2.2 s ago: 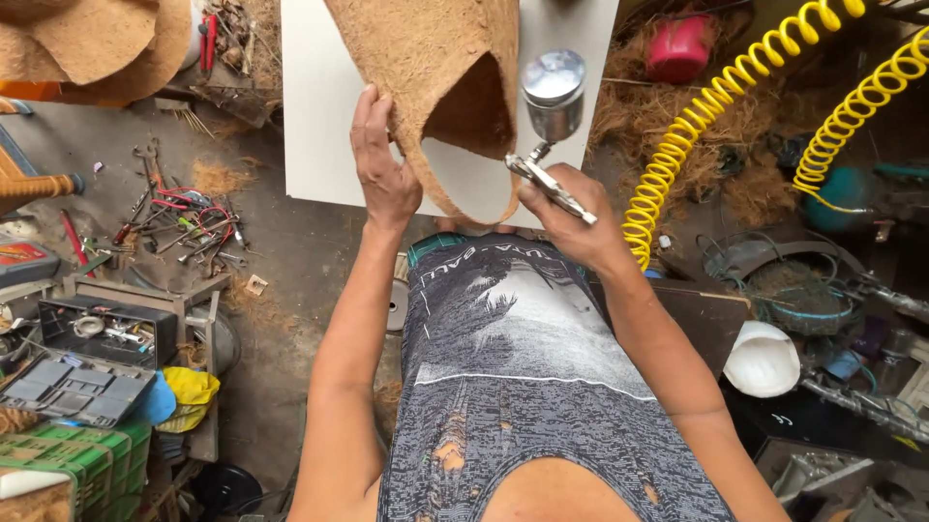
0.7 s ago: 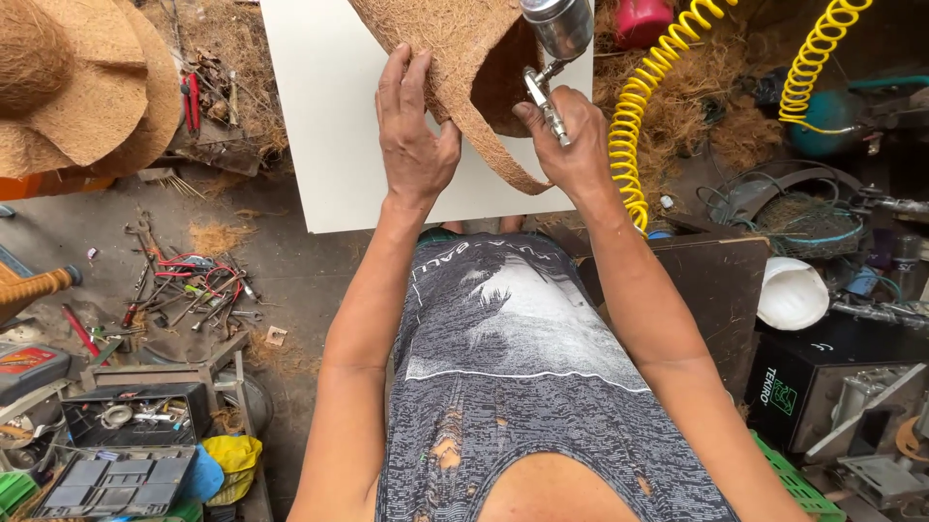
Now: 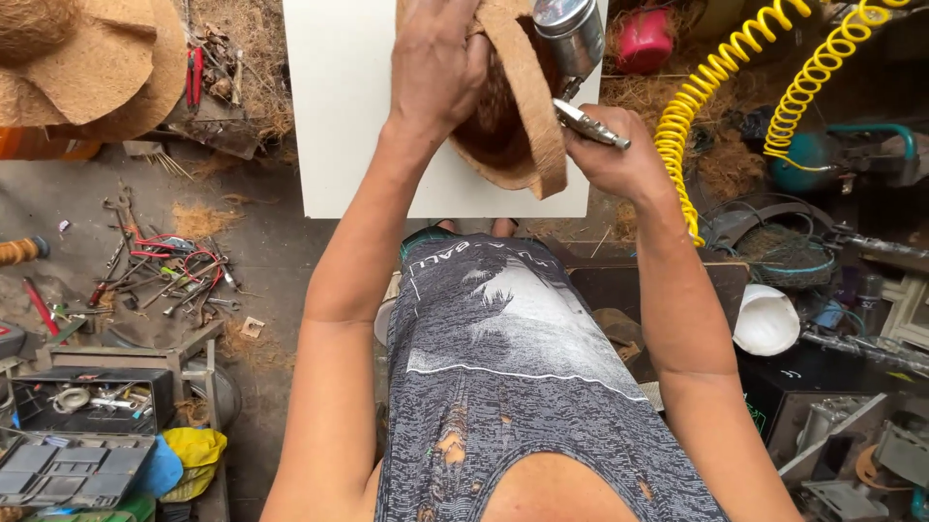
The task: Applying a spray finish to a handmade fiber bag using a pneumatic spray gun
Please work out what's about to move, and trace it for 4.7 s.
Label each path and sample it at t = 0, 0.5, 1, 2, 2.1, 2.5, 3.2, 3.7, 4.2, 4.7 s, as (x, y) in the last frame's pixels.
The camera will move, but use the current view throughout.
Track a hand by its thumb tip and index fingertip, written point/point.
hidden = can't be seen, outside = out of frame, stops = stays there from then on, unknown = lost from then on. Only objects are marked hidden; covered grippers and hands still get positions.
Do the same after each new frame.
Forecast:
brown coconut fiber bag with handle: (493, 87) (483, 96) (431, 40) (409, 64) (409, 64) (408, 65) (421, 70) (429, 75) (439, 79) (440, 84)
metal pneumatic spray gun with cup: (569, 99) (587, 110) (599, 102) (493, 103) (493, 97) (492, 111) (501, 115) (490, 125) (484, 134) (475, 140)
left hand: (468, 36)/outside (443, 36)/(455, 16) (397, 47)/(370, 13) (412, 102)/(381, 60) (415, 104)/(383, 61) (415, 106)/(383, 63) (432, 112)/(400, 65) (424, 118)/(396, 73) (423, 122)/(398, 76) (425, 127)/(400, 83)
right hand: (561, 133)/(594, 149) (564, 132)/(577, 155) (564, 127)/(567, 139) (465, 121)/(494, 148) (463, 122)/(481, 136) (466, 131)/(492, 160) (473, 135)/(500, 163) (464, 144)/(466, 147) (464, 154)/(492, 176) (458, 162)/(492, 180)

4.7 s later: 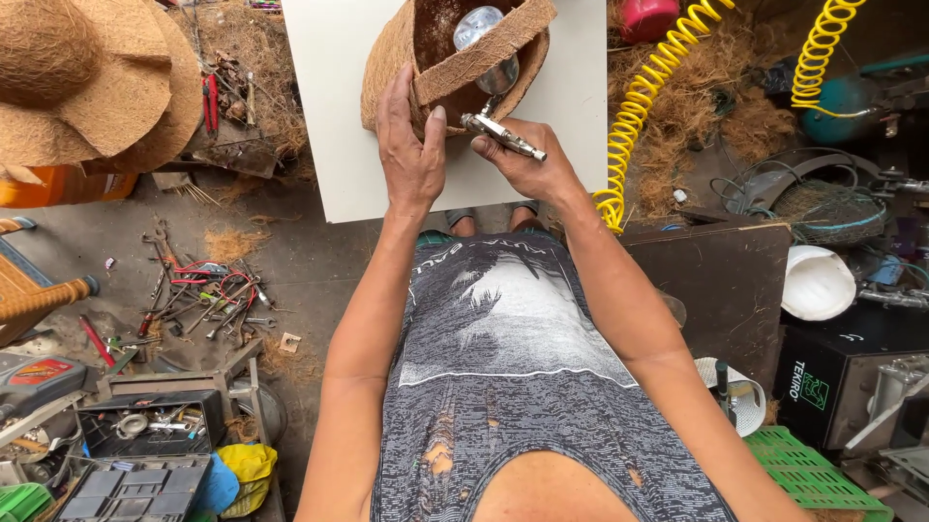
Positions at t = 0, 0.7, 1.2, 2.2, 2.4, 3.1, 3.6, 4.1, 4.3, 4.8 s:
brown coconut fiber bag with handle: (447, 64) (444, 63) (454, 72) (460, 75) (458, 76) (451, 78) (457, 79) (471, 84) (478, 78) (484, 71)
metal pneumatic spray gun with cup: (488, 116) (502, 102) (530, 85) (561, 63) (558, 63) (524, 72) (501, 80) (507, 79) (508, 76) (516, 75)
left hand: (436, 110)/(407, 68) (440, 95)/(405, 56) (472, 93)/(428, 53) (482, 88)/(438, 48) (477, 88)/(434, 49) (463, 91)/(424, 52) (436, 99)/(402, 60) (434, 97)/(395, 67) (433, 96)/(398, 74) (426, 97)/(402, 79)
right hand: (473, 141)/(509, 155) (483, 129)/(488, 127) (503, 107)/(513, 120) (531, 81)/(547, 107) (526, 79)/(544, 107) (498, 94)/(507, 93) (490, 105)/(489, 106) (496, 108)/(497, 106) (504, 107)/(498, 109) (508, 112)/(523, 117)

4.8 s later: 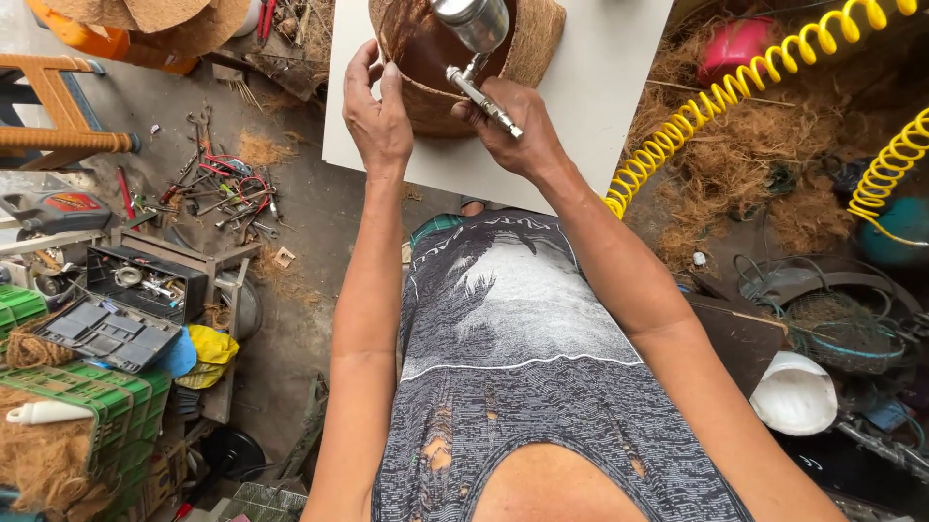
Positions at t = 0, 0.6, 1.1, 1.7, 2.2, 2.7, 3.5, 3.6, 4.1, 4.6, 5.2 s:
brown coconut fiber bag with handle: (457, 61) (476, 56) (478, 50) (479, 47) (486, 50) (489, 61) (464, 62) (461, 64) (441, 66) (428, 67) (453, 60)
metal pneumatic spray gun with cup: (473, 75) (467, 79) (468, 76) (478, 78) (484, 102) (481, 117) (486, 96) (481, 96) (488, 84) (518, 85) (566, 68)
left hand: (388, 67)/(373, 42) (389, 65)/(377, 42) (390, 65)/(379, 40) (398, 82)/(385, 54) (407, 116)/(395, 87) (412, 130)/(398, 101) (398, 97)/(388, 65) (395, 94)/(386, 62) (391, 80)/(378, 49) (447, 95)/(400, 35) (506, 89)/(457, 7)
right hand: (453, 109)/(473, 119) (452, 119)/(475, 117) (462, 114)/(478, 113) (480, 116)/(491, 111) (464, 136)/(488, 132) (465, 152)/(492, 148) (469, 129)/(471, 116) (467, 131)/(464, 114) (463, 111)/(469, 114) (483, 98)/(511, 128) (529, 76)/(546, 103)

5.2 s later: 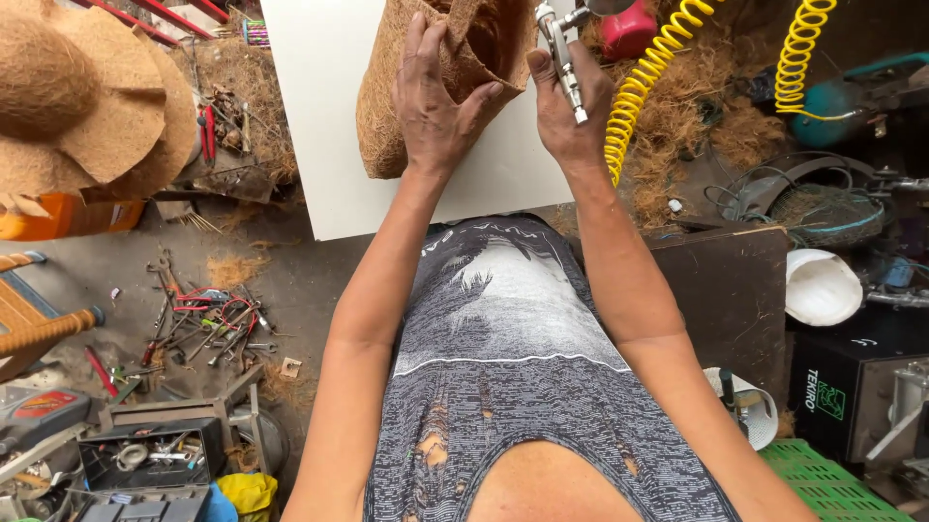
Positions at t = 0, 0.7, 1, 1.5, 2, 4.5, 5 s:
brown coconut fiber bag with handle: (447, 75) (451, 59) (447, 43) (433, 47) (431, 78) hidden hidden
metal pneumatic spray gun with cup: (563, 35) (597, 12) outside (614, 19) (555, 23) outside outside
left hand: (503, 84)/(439, 26) (515, 60)/outside (504, 60)/outside (456, 107)/(373, 29) (413, 119)/(345, 73) unknown
right hand: (534, 53)/(550, 76) (566, 12)/(587, 46) (566, 4)/(578, 17) (580, 37)/(583, 51) (530, 60)/(531, 69) (528, 11)/(535, 11) outside

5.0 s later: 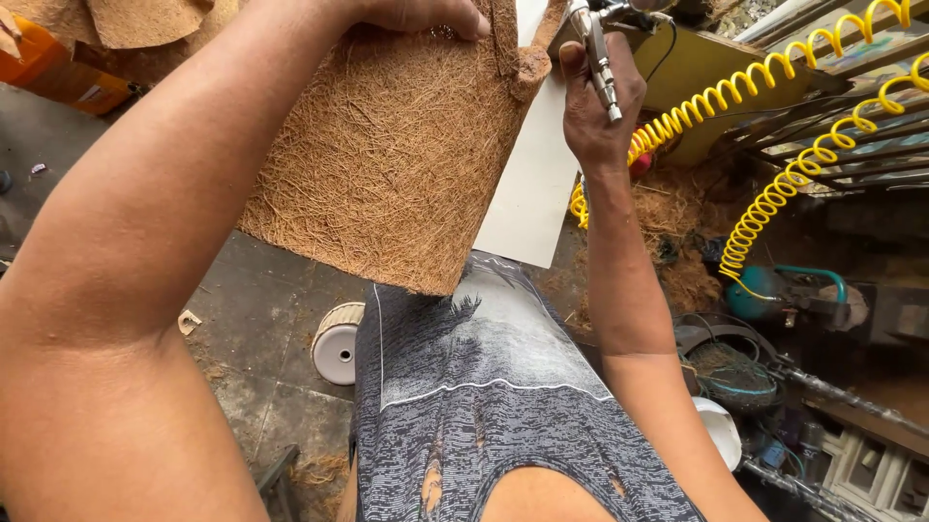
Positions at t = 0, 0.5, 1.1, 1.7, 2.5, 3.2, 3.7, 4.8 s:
brown coconut fiber bag with handle: hidden (405, 143) (420, 44) (419, 97) (428, 120) (443, 102) (443, 91) (430, 86)
metal pneumatic spray gun with cup: (595, 41) (588, 34) (596, 79) (578, 142) (553, 158) (567, 157) (543, 116) (494, 101)
right hand: (567, 47)/(579, 64) (554, 54)/(578, 68) (569, 104)/(563, 123) (548, 161)/(562, 182) (519, 161)/(542, 188) (540, 172)/(552, 187) (519, 127)/(537, 136) (467, 113)/(505, 132)

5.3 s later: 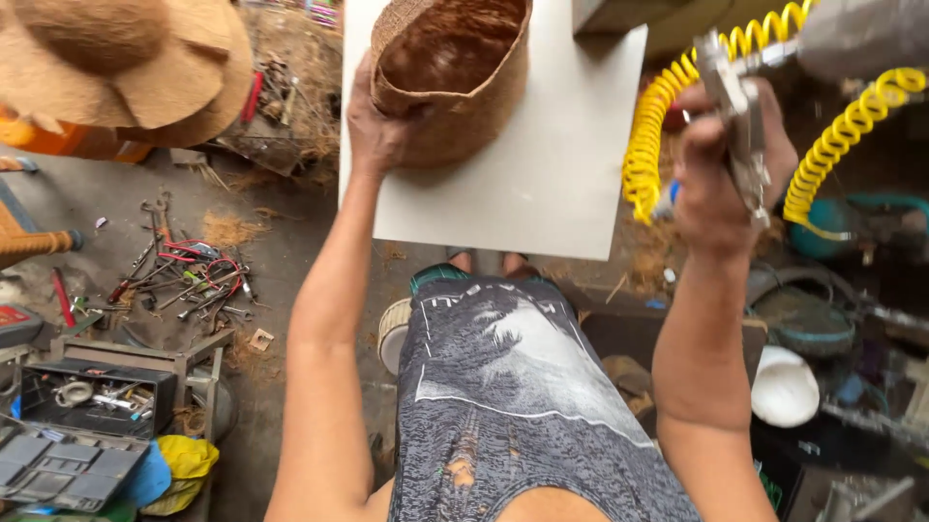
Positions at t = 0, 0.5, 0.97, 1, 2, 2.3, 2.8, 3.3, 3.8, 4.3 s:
brown coconut fiber bag with handle: (450, 80) (446, 59) (446, 106) (446, 109) (443, 104) (440, 83) (437, 60) (384, 49) (377, 45) (419, 84)
metal pneumatic spray gun with cup: (755, 84) (550, 144) (502, 157) (501, 158) (520, 106) (532, 75) (596, 73) (584, 84) (584, 66) (531, 26)
left hand: (433, 104)/(373, 43) (497, 98)/(416, 69) (478, 127)/(422, 93) (477, 127)/(421, 94) (470, 131)/(420, 96) (462, 123)/(409, 87) (462, 46)/outside outside outside outside
right hand: (709, 117)/(695, 108) (520, 172)/(522, 177) (473, 179)/(488, 190) (471, 179)/(487, 191) (485, 113)/(513, 133) (499, 85)/(505, 86) (565, 101)/(562, 118) (557, 127)/(555, 130) (560, 119)/(552, 125) (495, 63)/(513, 88)

